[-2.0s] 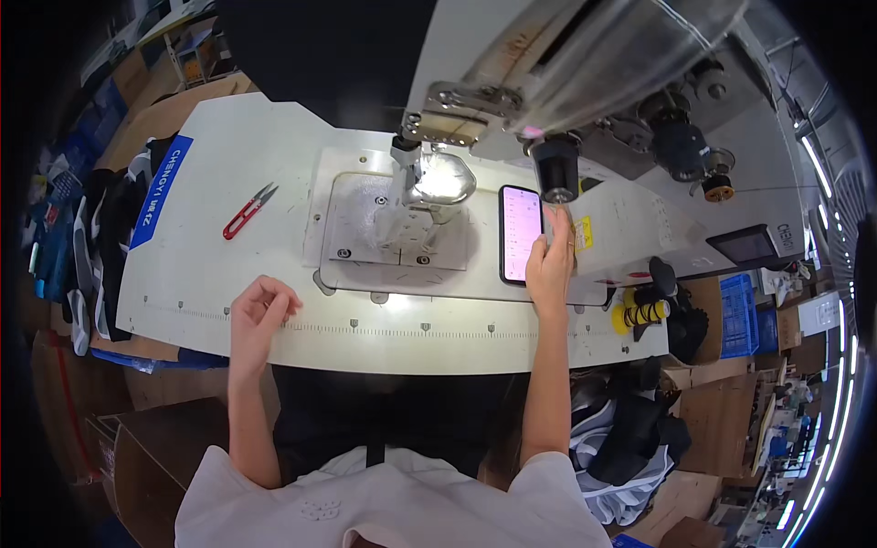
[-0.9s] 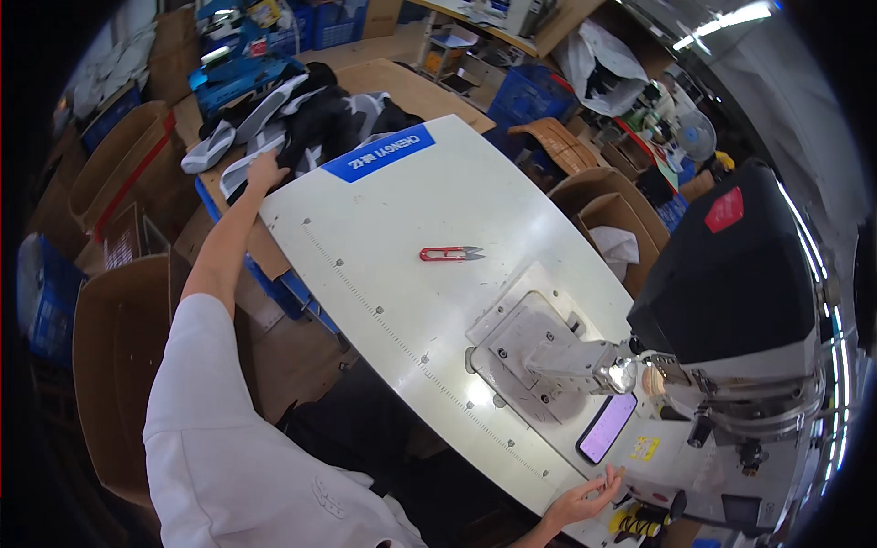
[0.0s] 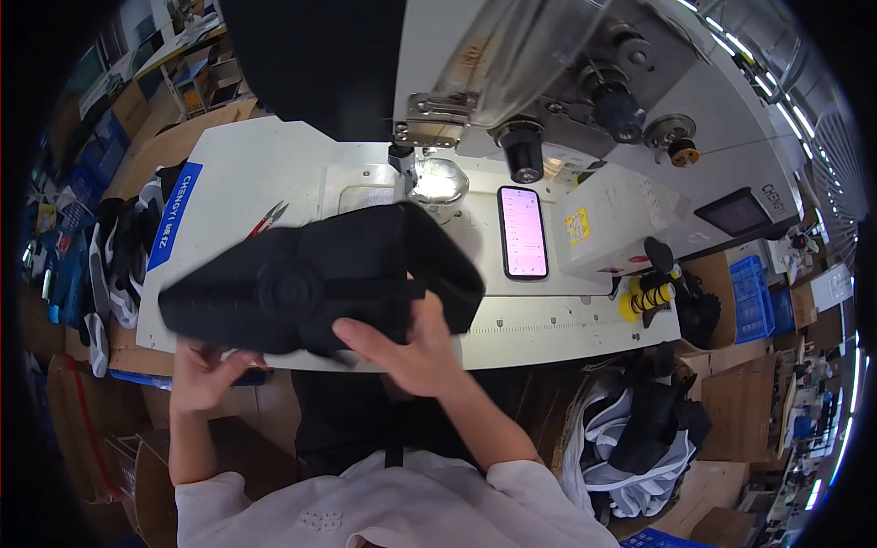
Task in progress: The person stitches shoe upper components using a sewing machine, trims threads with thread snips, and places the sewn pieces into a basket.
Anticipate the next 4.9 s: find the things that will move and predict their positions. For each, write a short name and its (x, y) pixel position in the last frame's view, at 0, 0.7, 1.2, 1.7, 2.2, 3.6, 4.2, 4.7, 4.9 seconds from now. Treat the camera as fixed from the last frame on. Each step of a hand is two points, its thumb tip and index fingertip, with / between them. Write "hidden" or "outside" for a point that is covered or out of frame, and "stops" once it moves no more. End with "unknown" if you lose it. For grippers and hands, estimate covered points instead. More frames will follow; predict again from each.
black shoe upper with grey lining: (322, 281) (270, 177) (338, 204) (421, 250) (396, 236) (418, 240) (403, 233) (416, 244) (411, 250)
left hand: (233, 360)/(232, 322) (272, 150)/(271, 116) (319, 156)/(324, 144) (408, 221)/(421, 205) (393, 210)/(405, 182) (400, 227)/(413, 188) (401, 230)/(406, 185) (391, 222)/(414, 196) (384, 227)/(405, 202)
right hand: (338, 333)/(344, 289) (513, 182)/(503, 180) (470, 169)/(468, 166) (478, 209)/(501, 207) (495, 201)/(498, 190) (442, 226)/(494, 175) (447, 226)/(449, 199) (442, 223)/(448, 211) (438, 234)/(444, 216)

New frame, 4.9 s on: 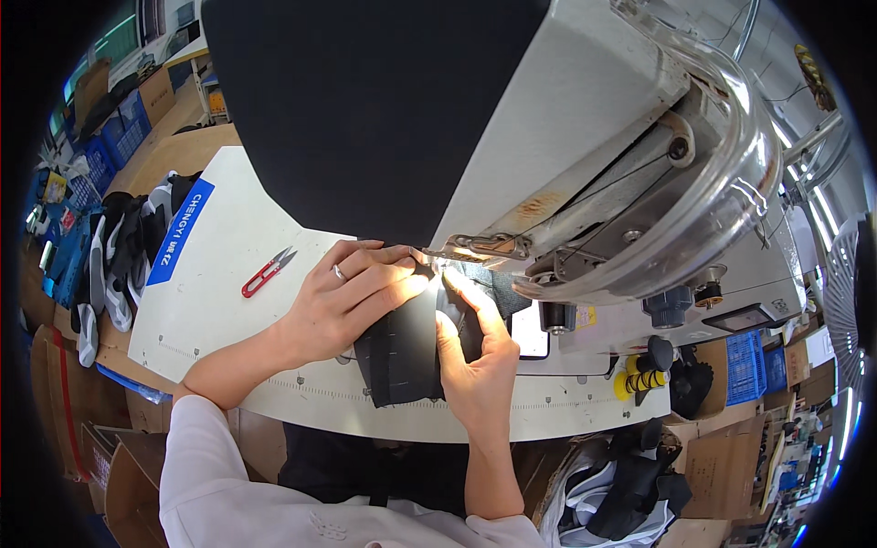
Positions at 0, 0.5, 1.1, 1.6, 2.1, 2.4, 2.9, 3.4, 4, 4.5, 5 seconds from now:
black shoe upper with grey lining: (414, 336) (416, 337) (429, 328) (431, 318) (431, 315) (439, 302) (439, 292) (433, 285) (439, 275) (441, 266) (341, 284)
left hand: (388, 308)/(412, 287) (391, 315)/(416, 295) (395, 344)/(420, 315) (391, 328)/(423, 306) (377, 322)/(416, 299) (384, 317)/(417, 299) (388, 305)/(415, 298) (400, 324)/(416, 311) (396, 290)/(417, 284) (397, 281)/(413, 271) (331, 272)/(309, 206)
right hand: (443, 321)/(451, 302) (448, 320)/(460, 290) (451, 306)/(467, 274) (449, 311)/(475, 273) (450, 312)/(477, 273) (450, 311)/(476, 274) (455, 307)/(474, 274) (457, 306)/(476, 270) (461, 307)/(478, 276) (469, 317)/(480, 289) (355, 329)/(387, 282)

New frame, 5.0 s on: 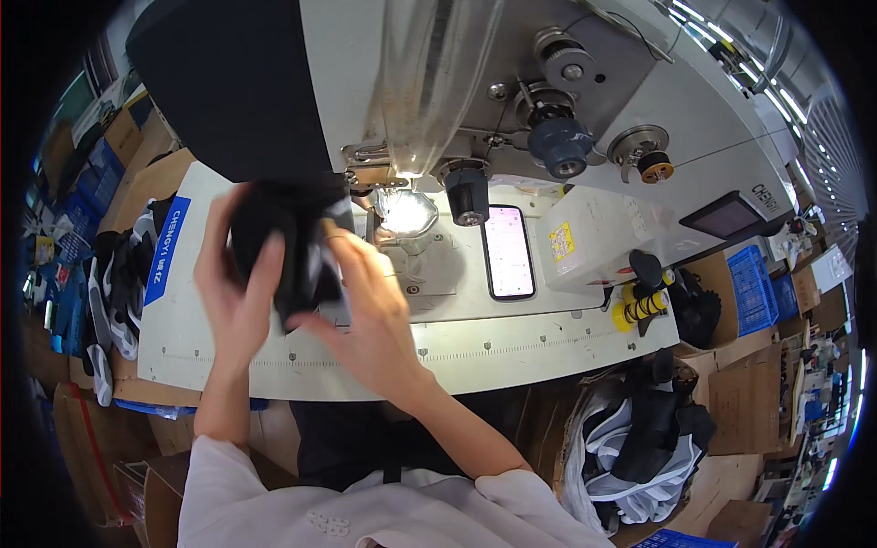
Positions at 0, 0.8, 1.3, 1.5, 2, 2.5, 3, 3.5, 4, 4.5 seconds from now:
black shoe upper with grey lining: (290, 247) (307, 336) (306, 351) (239, 336) (267, 368) (357, 319) stops
left hand: (275, 234)/(250, 181) (295, 327)/(296, 273) (299, 347)/(282, 305) (173, 310)/(178, 281) (179, 390)/(167, 359) (330, 267)/(332, 251) (337, 258)/(337, 278) (331, 251)/(337, 270) stops
right hand: (317, 290)/(335, 235) (338, 332)/(328, 285) (416, 308)/(419, 281) (386, 357)/(380, 366) (390, 255)/(387, 250) (417, 249)/(442, 233) (429, 248)/(424, 240) stops

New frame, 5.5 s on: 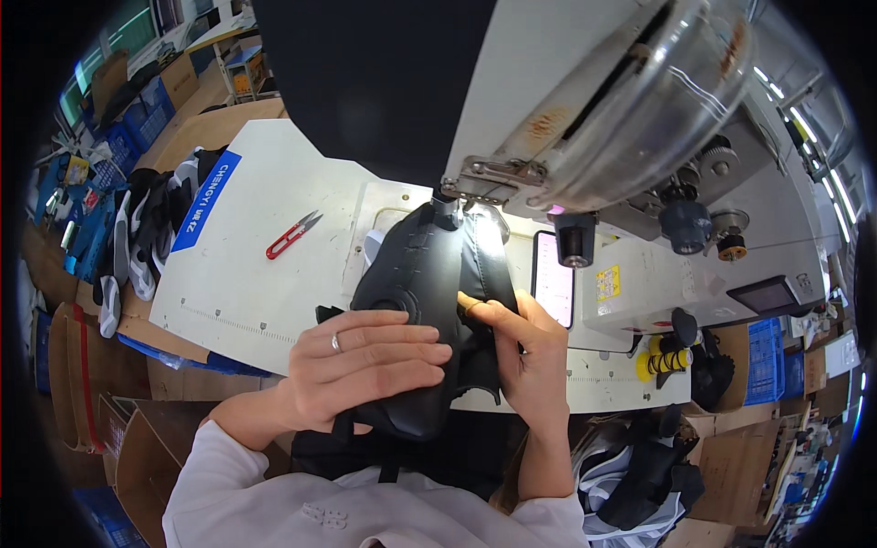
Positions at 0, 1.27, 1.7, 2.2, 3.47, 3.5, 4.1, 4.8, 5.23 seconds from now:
black shoe upper with grey lining: (428, 301) (441, 283) (442, 280) (451, 280) (448, 290) (447, 289) (462, 279) (468, 274) (435, 281)
left hand: (402, 418)/(433, 365) (398, 358)/(431, 318) (380, 341)/(432, 305) (374, 323)/(441, 290) (368, 313)/(433, 284) (367, 315)/(433, 285) (368, 296)/(435, 263) (382, 271)/(431, 240) (380, 229)/(378, 226)
right hand: (497, 322)/(475, 297) (494, 311)/(470, 298) (497, 294)/(475, 269) (499, 276)/(515, 264) (508, 296)/(479, 278) (511, 296)/(478, 277) (515, 252)/(514, 238) (515, 261)/(521, 241) (496, 277)/(501, 258)

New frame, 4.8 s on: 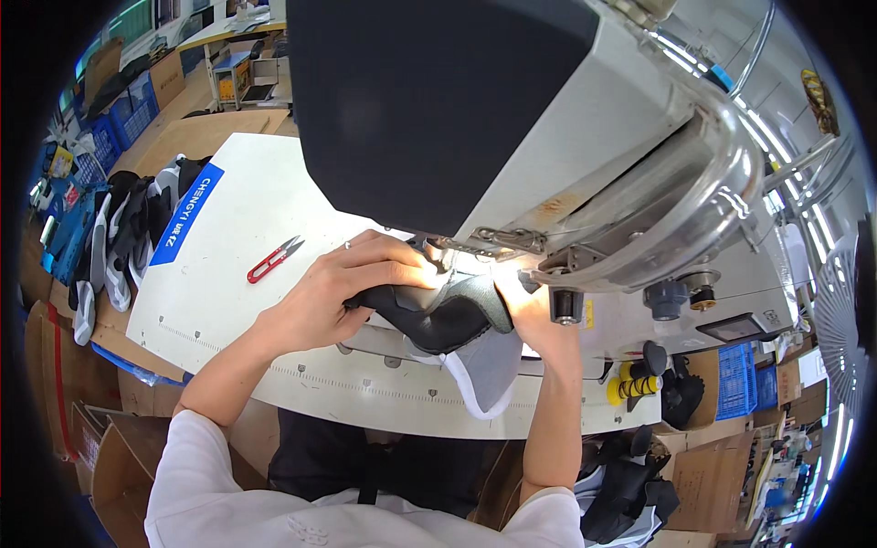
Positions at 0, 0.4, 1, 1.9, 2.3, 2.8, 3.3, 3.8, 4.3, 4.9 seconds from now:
black shoe upper with grey lining: (449, 312) (419, 320) (422, 253) (409, 280) (410, 279) (404, 281) (395, 266) (310, 272) (369, 355) (392, 342)
left hand: (368, 308)/(419, 282) (369, 269)/(366, 264) (407, 270)/(432, 265) (397, 313)/(421, 304) (401, 312)/(422, 307) (393, 294)/(418, 289) (369, 290)/(402, 262) (195, 157)/(228, 167) (399, 292)/(399, 249) (417, 230)/(423, 217)
right hand: (494, 299)/(500, 279) (477, 316)/(481, 297) (503, 268)/(497, 269) (487, 291)/(494, 263) (493, 291)/(493, 278) (487, 269)/(490, 251) (490, 259)/(501, 250) (289, 339)/(315, 293) (400, 340)/(412, 328) (430, 301)/(437, 296)

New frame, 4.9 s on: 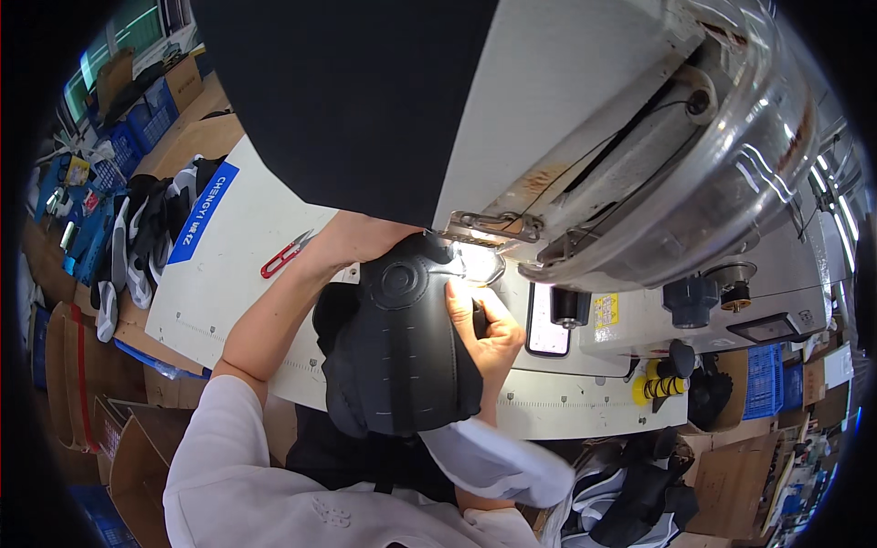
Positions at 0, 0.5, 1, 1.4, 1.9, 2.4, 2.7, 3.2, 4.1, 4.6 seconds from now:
black shoe upper with grey lining: (404, 336) (402, 335) (400, 327) (408, 322) (458, 357) (410, 351) (409, 349) (425, 358) outside outside
red thread snips: (286, 255) (286, 255) (286, 255) (286, 255) (302, 323) (314, 363) (341, 377) (362, 325) (301, 258) (282, 257)
left hand: (428, 219)/(435, 205) (432, 217)/(434, 205) (423, 211)/(429, 200) (419, 203)/(425, 188) (348, 227)/(353, 218) (324, 362)/(322, 343) (356, 378)/(348, 368) (383, 320)/(372, 308) (304, 261)/(295, 230) (283, 266)/(280, 240)
right hand: (444, 293)/(451, 288) (441, 302)/(447, 297) (451, 289)/(444, 294) (463, 283)/(460, 287) (429, 367)/(436, 357) (392, 385)/(389, 381) (394, 387)/(391, 380) (392, 391)/(402, 344) (625, 542)/(646, 541) outside

